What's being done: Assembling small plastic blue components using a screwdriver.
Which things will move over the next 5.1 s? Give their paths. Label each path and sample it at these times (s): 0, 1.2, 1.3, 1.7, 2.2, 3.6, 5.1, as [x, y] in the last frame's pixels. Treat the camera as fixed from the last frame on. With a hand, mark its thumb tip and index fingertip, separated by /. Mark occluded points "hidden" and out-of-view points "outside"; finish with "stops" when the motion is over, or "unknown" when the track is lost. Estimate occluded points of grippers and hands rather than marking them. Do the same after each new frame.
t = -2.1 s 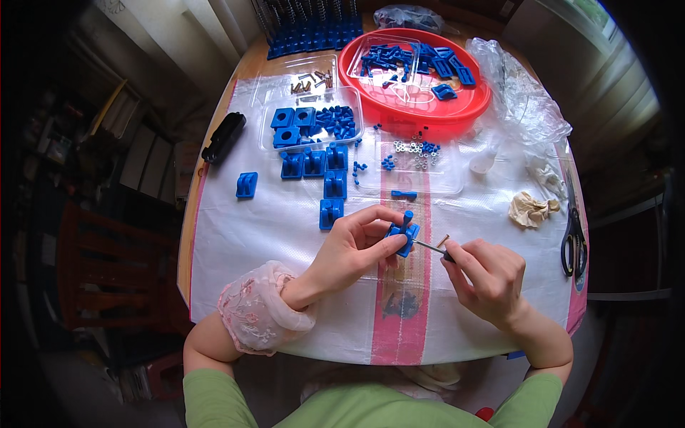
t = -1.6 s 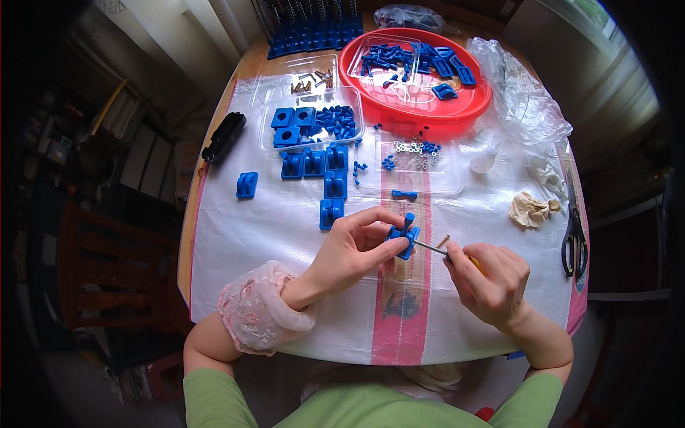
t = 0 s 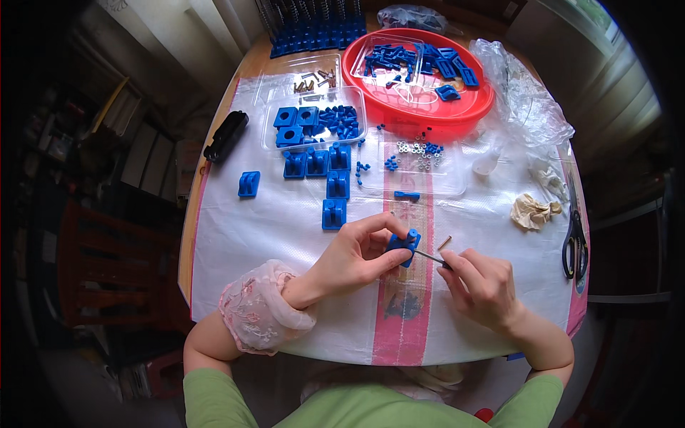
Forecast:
blue plastic bracket with lever: [405, 244] [408, 244] [407, 236] [404, 230] [402, 227] stops
yellow and black screwdriver: [446, 264] [456, 261] [453, 258] [457, 250] [445, 248] stops
left hand: [407, 256]/[409, 241] [411, 251]/[410, 233] [407, 245]/[407, 230] [399, 233]/[404, 217] [397, 229]/[404, 214] [394, 222]/[401, 210] [393, 224]/[401, 212]
right hand: [445, 271]/[448, 257] [443, 266]/[454, 258] [443, 263]/[451, 252] [445, 258]/[451, 234] [447, 259]/[455, 243] [453, 257]/[457, 240] [453, 258]/[456, 242]

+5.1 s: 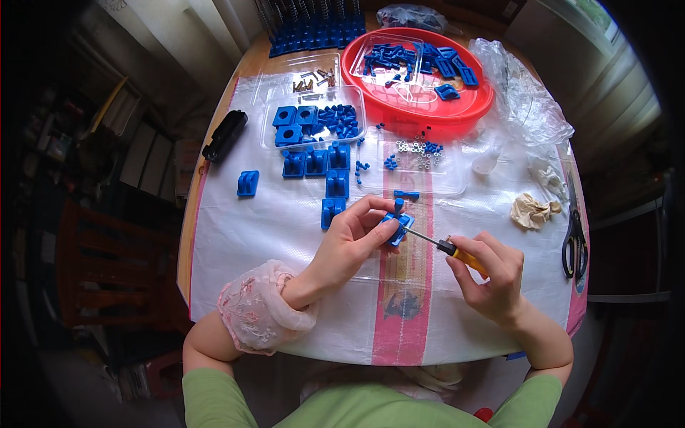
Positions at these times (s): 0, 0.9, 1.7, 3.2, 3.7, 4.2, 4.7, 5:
left hand: [392, 224]/[400, 211] [400, 235]/[403, 220] [401, 240]/[404, 228] [403, 244]/[406, 231] stops
right hand: [453, 257]/[456, 241] [442, 264]/[439, 254] [443, 268]/[445, 260] [444, 272]/[444, 251] [445, 268]/[442, 253] [444, 266]/[441, 254] [440, 268]/[444, 252] [441, 272]/[447, 258]

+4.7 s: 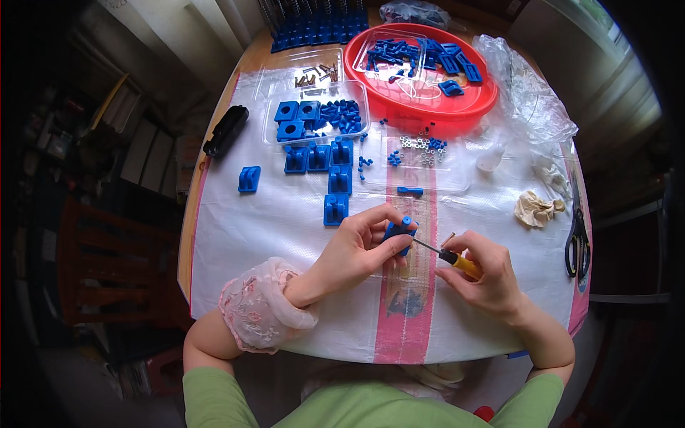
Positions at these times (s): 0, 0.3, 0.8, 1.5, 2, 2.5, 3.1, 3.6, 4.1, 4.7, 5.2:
right hand: [443, 266]/[448, 249] [445, 270]/[451, 256] [444, 271]/[447, 264] [446, 266]/[447, 254] [444, 269]/[443, 253] [442, 269]/[441, 255] [442, 272]/[449, 259] [442, 271]/[448, 259] unknown

